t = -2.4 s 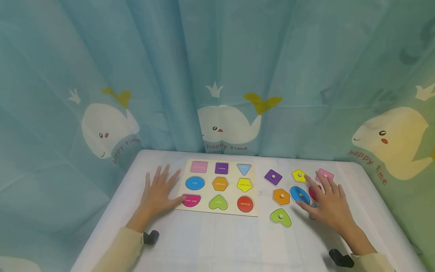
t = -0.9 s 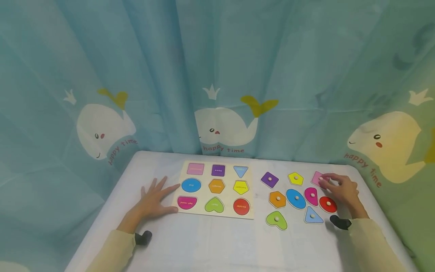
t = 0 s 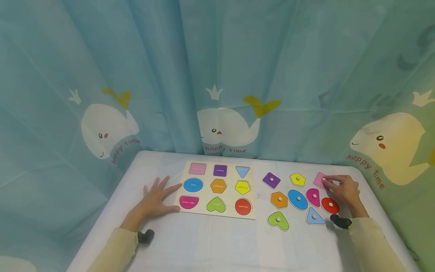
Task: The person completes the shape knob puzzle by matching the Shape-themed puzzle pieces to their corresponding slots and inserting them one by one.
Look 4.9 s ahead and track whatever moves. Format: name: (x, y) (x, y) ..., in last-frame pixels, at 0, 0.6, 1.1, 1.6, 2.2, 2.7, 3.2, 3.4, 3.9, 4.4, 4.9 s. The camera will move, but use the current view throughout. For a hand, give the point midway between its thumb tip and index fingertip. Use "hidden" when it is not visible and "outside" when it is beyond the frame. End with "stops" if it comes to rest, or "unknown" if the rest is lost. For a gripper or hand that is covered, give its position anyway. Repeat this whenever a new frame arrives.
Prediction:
pink rectangle puzzle piece: (322, 181) (316, 172) (297, 168) (262, 168) (237, 166) (221, 166) (207, 173) (206, 175) (207, 176) (203, 173) (198, 170)
right hand: (327, 181) (320, 171) (299, 167) (264, 167) (238, 166) (221, 164) (207, 170) (207, 173) (207, 175) (203, 172) (199, 169)

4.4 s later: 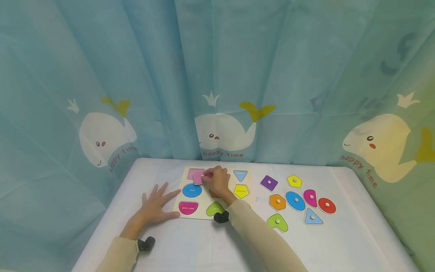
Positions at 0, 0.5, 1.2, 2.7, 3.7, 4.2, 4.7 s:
right hand: (202, 177) (198, 174) (196, 173) (213, 175) (264, 180) (270, 180) (270, 182)

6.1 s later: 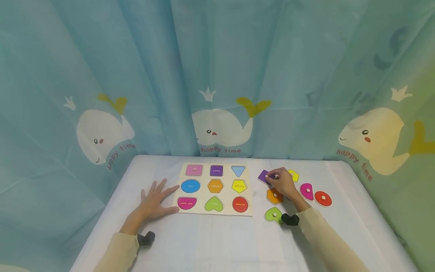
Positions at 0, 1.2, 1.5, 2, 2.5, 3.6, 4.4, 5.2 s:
purple square puzzle piece: (266, 178) (248, 166) (238, 165) (227, 166) (220, 168) (216, 170) stops
right hand: (267, 178) (248, 167) (238, 166) (228, 166) (221, 169) (216, 171) (215, 168) (239, 169)

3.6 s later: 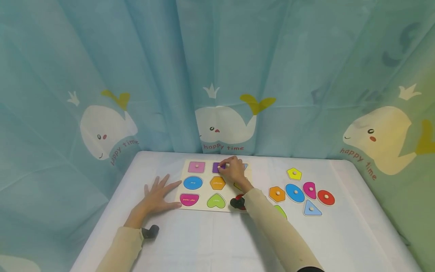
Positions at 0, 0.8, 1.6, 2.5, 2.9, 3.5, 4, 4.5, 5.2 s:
right hand: (218, 168) (218, 165) (242, 167) (293, 189) (308, 200) (311, 210) stops

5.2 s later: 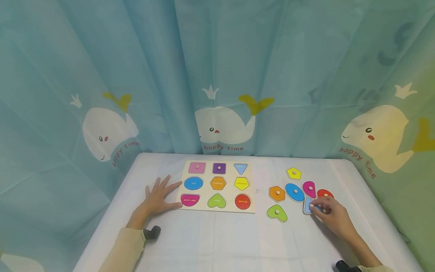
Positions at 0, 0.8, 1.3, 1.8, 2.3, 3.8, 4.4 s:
light blue triangle puzzle piece: (311, 206) (291, 185) (269, 172) (250, 163) (244, 163) (241, 168) (241, 168)
right hand: (311, 208) (291, 185) (269, 172) (251, 164) (245, 165) (241, 169) (241, 169)

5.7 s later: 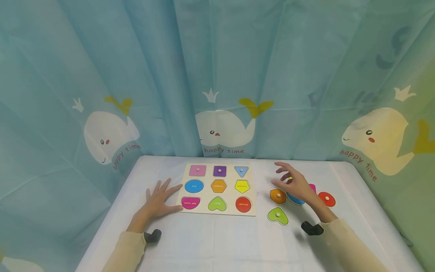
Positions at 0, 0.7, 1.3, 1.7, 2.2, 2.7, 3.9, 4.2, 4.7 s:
blue oval puzzle piece: (295, 198) (295, 198) (295, 194) (296, 194) (295, 194) (293, 190) (255, 171) (238, 173) (215, 177)
right hand: (274, 173) (298, 186) (297, 192) (298, 195) (298, 196) (296, 191) (255, 171) (239, 172) (215, 177)

